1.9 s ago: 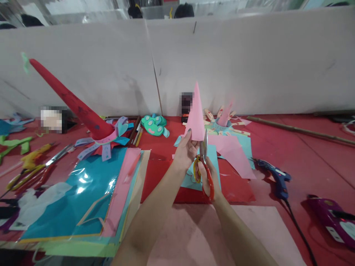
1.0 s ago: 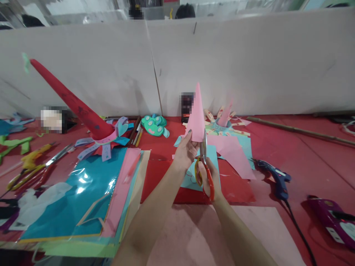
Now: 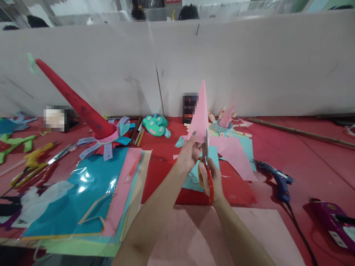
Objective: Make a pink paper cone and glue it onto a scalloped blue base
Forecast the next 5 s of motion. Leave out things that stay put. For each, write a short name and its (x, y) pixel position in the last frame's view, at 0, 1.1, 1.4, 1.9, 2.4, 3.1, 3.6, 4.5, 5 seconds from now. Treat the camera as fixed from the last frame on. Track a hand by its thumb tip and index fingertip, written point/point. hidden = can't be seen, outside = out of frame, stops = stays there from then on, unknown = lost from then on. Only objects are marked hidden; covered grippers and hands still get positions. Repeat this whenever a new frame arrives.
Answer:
left hand: (197, 131)/(200, 130) (196, 130)/(197, 131) (193, 131)/(194, 130) (193, 132)/(195, 131) (191, 133)/(193, 131) stops

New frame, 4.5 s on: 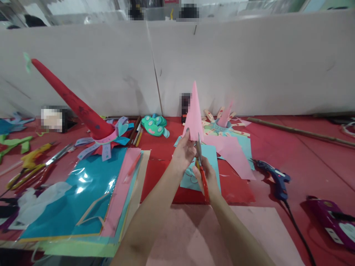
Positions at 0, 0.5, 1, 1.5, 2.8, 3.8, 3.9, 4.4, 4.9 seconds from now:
left hand: (188, 130)/(191, 129) (188, 132)/(192, 130) (188, 133)/(189, 131) (187, 132)/(189, 131) (193, 131)/(196, 135) (186, 129)/(190, 123) stops
right hand: (191, 166)/(193, 158) (195, 164)/(194, 163) (196, 163)/(195, 164) (196, 163)/(194, 163) (195, 164)/(197, 158) (197, 164)/(193, 162) (196, 164)/(193, 163) stops

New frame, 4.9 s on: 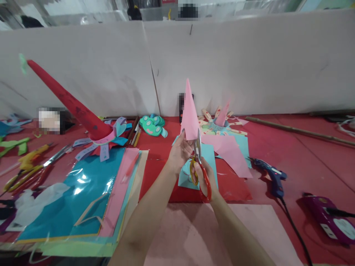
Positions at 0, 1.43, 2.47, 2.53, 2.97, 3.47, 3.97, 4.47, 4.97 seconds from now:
pink paper cone: (190, 117) (191, 117) (182, 113) (178, 113) (176, 113) (180, 116) (172, 115) (177, 116) (182, 117)
left hand: (183, 131)/(186, 124) (184, 131)/(186, 129) (175, 129)/(177, 123) (173, 129)/(175, 121) (170, 129)/(173, 121) (175, 131)/(177, 122) (168, 131)/(170, 122) (172, 132)/(176, 123) (175, 134)/(179, 126)
right hand: (194, 161)/(191, 164) (193, 163)/(191, 164) (185, 170)/(185, 163) (186, 169)/(185, 163) (188, 168)/(187, 167) stops

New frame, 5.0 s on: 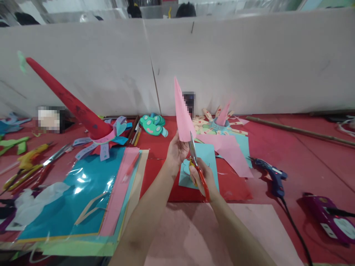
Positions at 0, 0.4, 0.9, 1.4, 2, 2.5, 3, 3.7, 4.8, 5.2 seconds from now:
pink paper cone: (183, 117) (183, 117) (183, 118) (180, 118) (153, 112) (182, 118) (182, 128) (183, 142) (188, 148) (194, 146)
scissors with red and yellow handles: (195, 163) (197, 163) (196, 163) (192, 164) (189, 163) (226, 153) stops
left hand: (176, 133)/(180, 126) (177, 133)/(182, 126) (177, 133)/(181, 126) (172, 131)/(176, 123) (152, 127)/(152, 117) (174, 131)/(175, 122) unknown
right hand: (189, 166)/(189, 165) (189, 165)/(190, 165) (188, 166)/(189, 162) (185, 170)/(187, 163) (184, 169)/(186, 160) (222, 156)/(227, 148) (207, 150)/(205, 151) (198, 155)/(190, 159) (198, 158)/(198, 163) (201, 154)/(200, 158)

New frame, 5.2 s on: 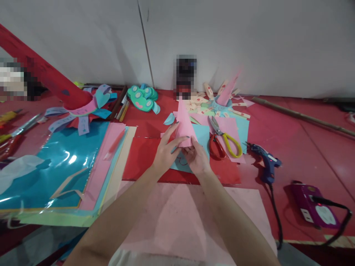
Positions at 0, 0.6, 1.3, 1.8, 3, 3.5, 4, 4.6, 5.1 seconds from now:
left hand: (181, 144)/(188, 139) (183, 145)/(180, 144) (181, 143)/(181, 144) (180, 142)/(179, 143) (183, 143)/(182, 134) (186, 148)/(180, 130) (185, 146)/(182, 146) (181, 142)/(178, 143) (182, 142)/(176, 140)
right hand: (191, 136)/(190, 141) (189, 138)/(191, 147) (190, 138)/(189, 144) (189, 139)/(186, 143) (186, 141)/(185, 141) (189, 140)/(189, 142) (191, 139)/(193, 141) (189, 140)/(190, 140) (186, 142)/(190, 139)

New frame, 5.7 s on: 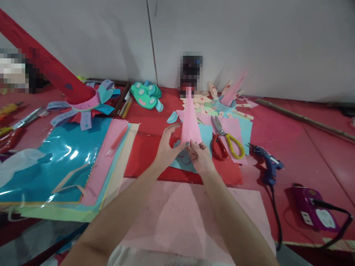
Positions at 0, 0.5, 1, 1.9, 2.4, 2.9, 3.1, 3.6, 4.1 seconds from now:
pink paper cone: (190, 124) (189, 124) (175, 131) (182, 125) (183, 123) (181, 124) (181, 123) (182, 124) (184, 124)
left hand: (188, 142)/(181, 127) (188, 142)/(180, 124) (187, 141)/(180, 126) (191, 148)/(188, 143) (189, 146)/(186, 146) (185, 141)/(182, 143) (184, 141)/(182, 144) (185, 140)/(180, 140) (187, 141)/(180, 128)

